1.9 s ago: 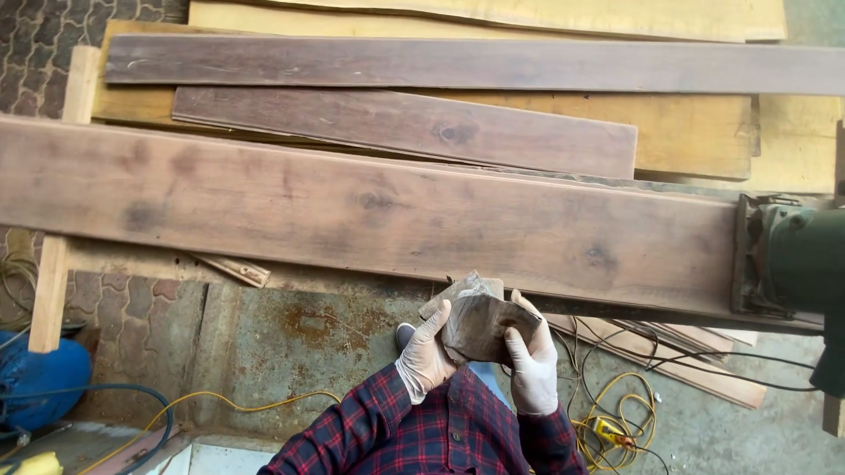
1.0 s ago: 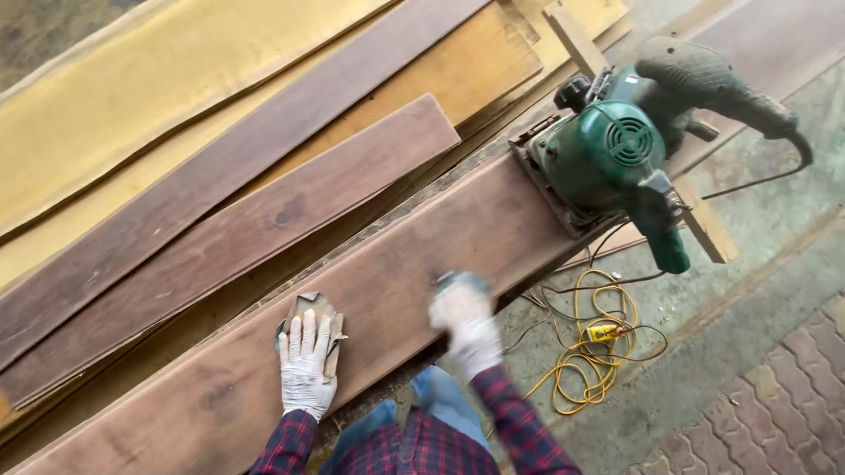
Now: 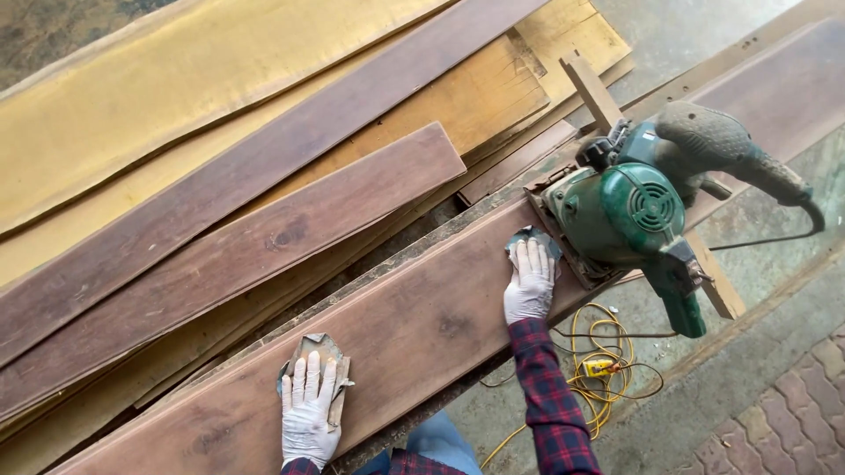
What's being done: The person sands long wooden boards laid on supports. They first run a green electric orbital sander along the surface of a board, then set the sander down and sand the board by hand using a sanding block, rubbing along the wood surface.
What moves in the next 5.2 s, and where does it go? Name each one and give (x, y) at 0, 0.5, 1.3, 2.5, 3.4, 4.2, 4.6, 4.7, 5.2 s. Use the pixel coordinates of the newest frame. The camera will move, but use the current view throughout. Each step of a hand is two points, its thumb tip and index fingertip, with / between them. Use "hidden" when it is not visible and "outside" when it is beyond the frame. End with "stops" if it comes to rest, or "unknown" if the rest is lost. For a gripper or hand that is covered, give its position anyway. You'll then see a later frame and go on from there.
grey-beige sandpaper with sanding block: (317, 375) (318, 378) (313, 377) (304, 376) (396, 348) (344, 370) (341, 374) (343, 371) (341, 378)
blue-backed dark sandpaper pad: (533, 252) (482, 240) (516, 260) (537, 312) (452, 335) (414, 289) (434, 274) (397, 323) (438, 293)
left hand: (339, 395)/(331, 362) (342, 401)/(332, 364) (337, 399)/(328, 365) (328, 398)/(320, 363) (399, 376)/(415, 343) (355, 399)/(361, 364) stops
right hand: (507, 271)/(499, 263) (456, 269)/(450, 260) (484, 292)/(480, 282) (498, 338)/(491, 325) (472, 346)/(460, 324) (449, 299)/(437, 296) (445, 302)/(425, 289) (429, 325)/(402, 310) (456, 309)/(433, 295)

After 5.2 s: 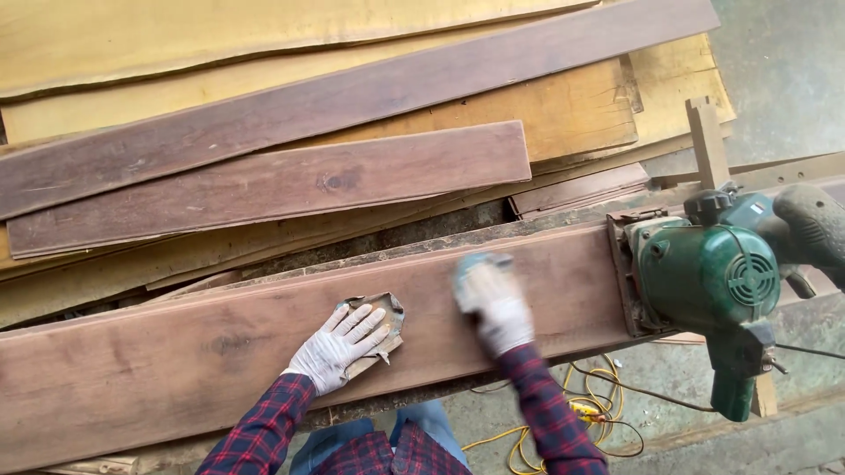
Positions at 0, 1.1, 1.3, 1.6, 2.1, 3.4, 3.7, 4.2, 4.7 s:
grey-beige sandpaper with sanding block: (368, 329) (366, 322) (369, 323) (368, 320) (367, 313) (359, 309) (359, 311) (399, 309) (541, 269)
blue-backed dark sandpaper pad: (483, 276) (543, 251) (447, 302) (497, 295) (446, 322) (443, 333) (571, 301) (507, 320) (556, 322)
left hand: (376, 356)/(389, 325) (375, 351)/(387, 319) (375, 351)/(387, 320) (372, 348)/(387, 318) (370, 346)/(384, 314) (365, 343)/(377, 312) (361, 340)/(375, 310) (404, 332)/(430, 313) (526, 297)/(558, 277)
right hand: (497, 297)/(479, 276) (516, 275)/(521, 247) (464, 319)/(451, 294) (494, 319)/(490, 294) (451, 330)/(451, 307) (468, 321)/(470, 303) (544, 315)/(552, 297) (529, 332)/(535, 306) (537, 338)/(549, 314)

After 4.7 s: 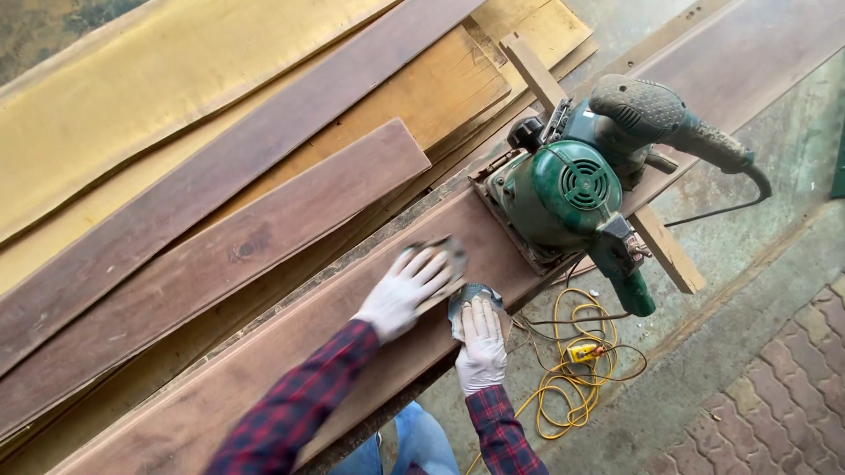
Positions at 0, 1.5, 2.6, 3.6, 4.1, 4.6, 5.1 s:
grey-beige sandpaper with sanding block: (433, 270) (309, 338) (314, 337) (280, 387) (276, 390) (275, 386) (284, 387)
blue-backed dark sandpaper pad: (477, 310) (463, 270) (460, 205) (376, 270) (425, 226) (441, 218) (328, 311)
left hand: (430, 301)/(450, 272) (319, 366)/(326, 333) (327, 365)/(332, 330) (295, 414)/(301, 378) stops
right hand: (465, 332)/(466, 306) (440, 292)/(445, 276) (406, 268)/(393, 260) (375, 279)/(357, 274) (432, 232)/(413, 232) (444, 224)/(430, 225) (343, 307)/(325, 311)

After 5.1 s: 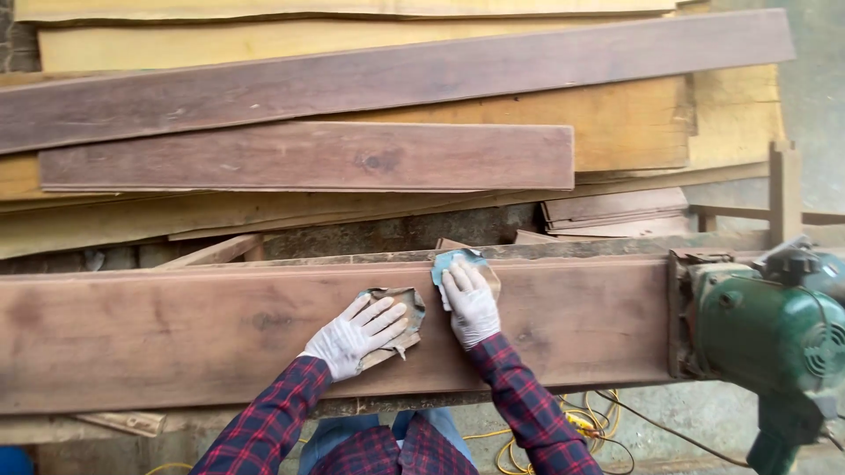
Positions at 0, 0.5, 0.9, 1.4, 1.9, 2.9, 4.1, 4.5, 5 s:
grey-beige sandpaper with sanding block: (391, 321) (386, 318) (376, 308) (380, 298) (472, 275) (428, 319) (458, 320) (618, 257) (328, 337)
blue-backed dark sandpaper pad: (461, 274) (455, 289) (462, 277) (450, 302) (499, 338) (592, 346) (611, 286) (603, 332) (541, 305)
left hand: (390, 350)/(405, 317) (387, 351)/(400, 317) (378, 340)/(395, 310) (381, 331)/(396, 301) (467, 303)/(490, 280) (416, 348)/(443, 326) (454, 342)/(482, 324) (606, 283)/(635, 263) (323, 366)/(349, 344)
right hand: (475, 279)/(458, 273) (463, 300)/(455, 283) (488, 294)/(484, 266) (498, 301)/(506, 271) (502, 343)/(514, 318) (565, 361)/(574, 351) (588, 306)/(592, 286) (586, 339)/(605, 320) (508, 331)/(522, 311)

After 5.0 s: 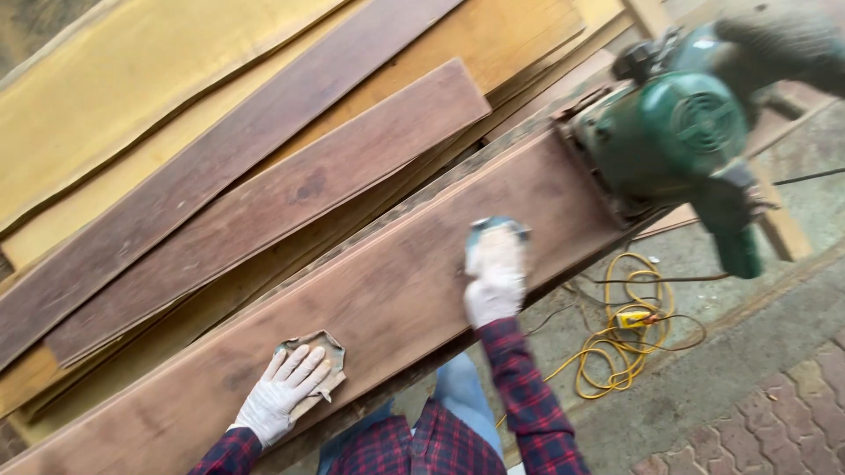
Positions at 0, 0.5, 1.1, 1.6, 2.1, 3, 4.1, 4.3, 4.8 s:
grey-beige sandpaper with sanding block: (312, 367) (301, 364) (295, 356) (308, 348) (311, 344) (309, 353) (313, 353) (312, 352) (318, 348)
blue-backed dark sandpaper pad: (495, 244) (483, 267) (386, 358) (380, 356) (376, 355) (406, 340) (389, 329) (504, 234) (397, 240)
left hand: (320, 394)/(334, 364) (302, 399)/(318, 364) (292, 383)/(312, 350) (308, 376)/(326, 344) (314, 378)/(327, 345) (312, 381)/(325, 349) (318, 382)/(328, 347) (319, 381)/(330, 346) (322, 378)/(334, 344)
right hand: (477, 282)/(482, 258) (454, 298)/(466, 269) (406, 361)/(418, 331) (398, 350)/(403, 324) (381, 354)/(383, 333) (436, 322)/(451, 299) (398, 335)/(385, 316) (474, 273)/(476, 261) (386, 266)/(383, 262)

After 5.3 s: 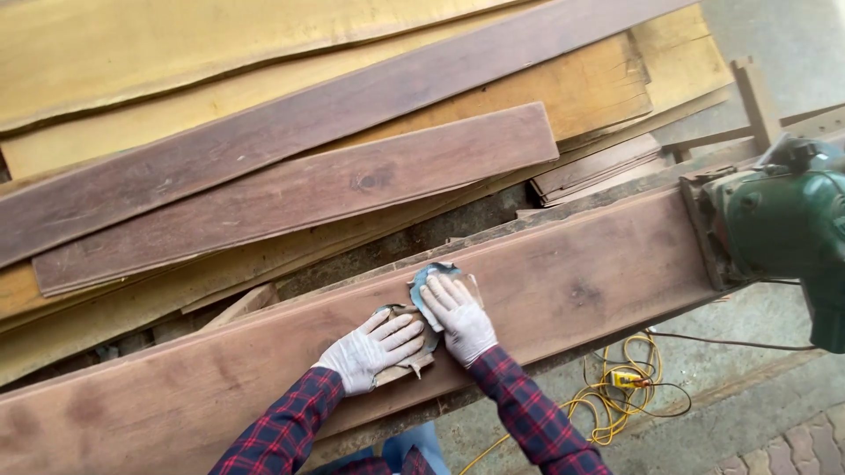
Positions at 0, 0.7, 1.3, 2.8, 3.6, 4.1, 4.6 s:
grey-beige sandpaper with sanding block: (403, 342) (403, 341) (408, 345) (402, 341) (311, 362) stops
blue-backed dark sandpaper pad: (441, 290) (515, 242) (512, 249) (499, 245) (374, 278) (410, 284) (343, 319)
left hand: (403, 367)/(424, 338) (399, 371)/(421, 345) (404, 375)/(424, 347) (400, 372)/(418, 344) (308, 396)/(331, 369) (306, 393)/(331, 365) (304, 392)/(327, 358)
right hand: (469, 291)/(447, 270) (510, 255)/(495, 244) (512, 255)/(492, 247) (494, 255)/(475, 251) (379, 283)/(373, 286) (419, 304)/(407, 276) (361, 329)/(341, 308)

